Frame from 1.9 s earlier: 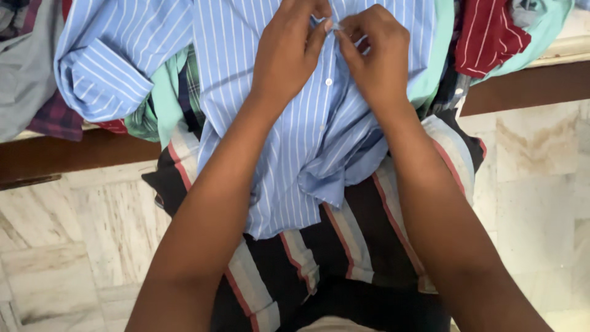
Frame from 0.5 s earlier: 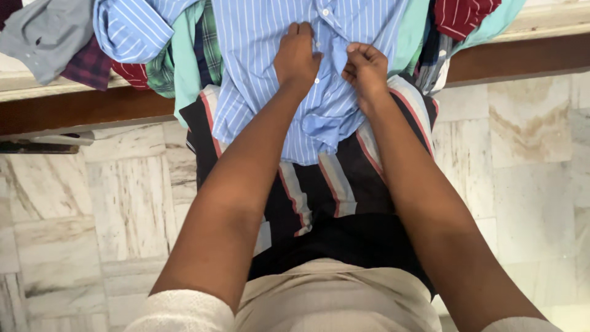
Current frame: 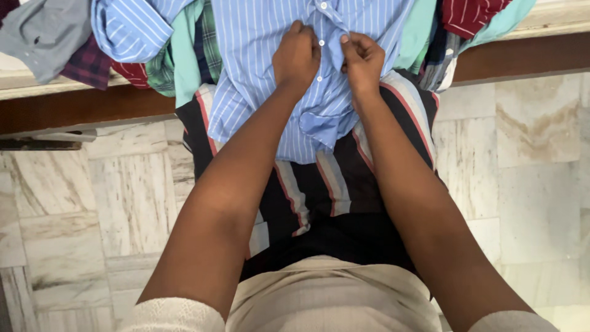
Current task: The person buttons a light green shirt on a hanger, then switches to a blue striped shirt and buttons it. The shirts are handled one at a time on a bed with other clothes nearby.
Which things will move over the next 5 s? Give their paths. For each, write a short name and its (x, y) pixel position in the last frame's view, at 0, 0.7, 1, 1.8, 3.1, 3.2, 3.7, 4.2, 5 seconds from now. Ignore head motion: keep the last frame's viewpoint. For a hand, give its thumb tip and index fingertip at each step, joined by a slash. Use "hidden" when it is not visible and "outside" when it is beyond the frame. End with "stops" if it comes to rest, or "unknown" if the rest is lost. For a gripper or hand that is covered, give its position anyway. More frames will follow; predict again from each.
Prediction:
blue striped shirt: (295, 48) (295, 36) (295, 35) (293, 42) (292, 45) (292, 45) (292, 53) (293, 54) (295, 36)
left hand: (314, 46)/(312, 43) (316, 46)/(310, 41) (306, 54)/(302, 49) (316, 59)/(314, 51) (317, 57)/(315, 54) (317, 55)/(314, 54) (320, 59)/(323, 52) (325, 46)/(341, 24) (322, 35)/(325, 26)
right hand: (343, 37)/(340, 39) (339, 40)/(342, 39) (338, 42)/(340, 45) (323, 59)/(330, 56) (325, 56)/(324, 52) (324, 56)/(324, 52) (324, 57)/(328, 53) (327, 54)/(334, 50) (328, 44)/(330, 37)

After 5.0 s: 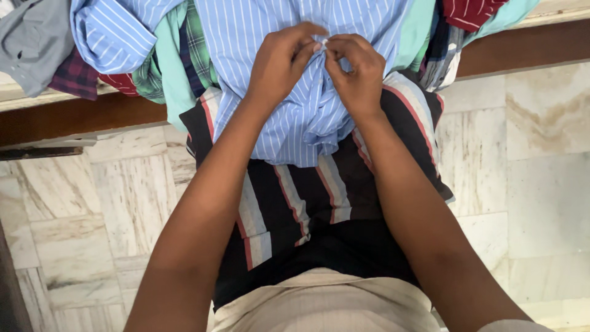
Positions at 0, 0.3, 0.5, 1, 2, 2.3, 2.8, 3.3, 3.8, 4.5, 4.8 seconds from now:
blue striped shirt: (290, 46) (288, 47) (284, 50) (284, 51) (290, 52) (286, 60) (286, 58) (288, 45) (291, 49) (286, 57) (285, 55)
left hand: (319, 45)/(323, 35) (320, 44)/(319, 43) (317, 42)/(316, 39) (309, 97)/(307, 78) (315, 78)/(313, 75) (304, 77)/(298, 74) (309, 81)/(307, 74) (312, 73)/(305, 67) (312, 65)/(309, 57) (319, 74)/(314, 69) (315, 72)/(307, 67)
right hand: (326, 52)/(329, 46) (324, 54)/(326, 50) (326, 53)/(329, 49) (324, 53)/(342, 69) (337, 60)/(338, 55) (369, 55)/(367, 40) (329, 87)/(339, 62) (342, 71)/(341, 71) (348, 59)/(343, 53) (323, 67)/(329, 64) (316, 72)/(330, 70)

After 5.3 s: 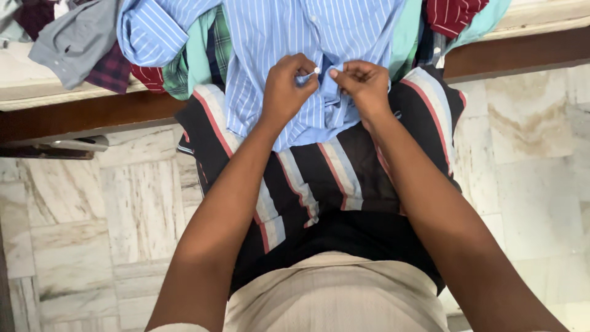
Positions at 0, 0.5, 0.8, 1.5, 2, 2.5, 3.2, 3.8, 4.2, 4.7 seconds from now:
blue striped shirt: (300, 44) (298, 40) (295, 45) (297, 46) (293, 66) (293, 63) (293, 61) stops
left hand: (315, 77)/(310, 70) (319, 76)/(316, 69) (319, 70)/(316, 67) (320, 70)/(316, 67) (313, 65)/(309, 44) (319, 68)/(319, 62) (319, 64)/(321, 57) (317, 59)/(309, 55) (326, 98)/(316, 71) (323, 74)/(317, 65)
right hand: (331, 73)/(336, 73) (331, 73)/(335, 70) (329, 68)/(329, 64) (324, 70)/(326, 65) (320, 72)/(325, 65) (322, 72)/(327, 66) (328, 68)/(328, 61) (331, 61)/(334, 58) (340, 51)/(345, 48) (340, 48)/(348, 41)

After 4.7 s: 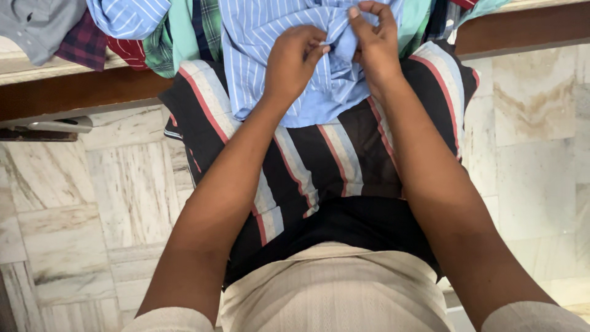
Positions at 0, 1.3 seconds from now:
right hand: (350, 18)/(358, 10) (381, 9)/(387, 7)

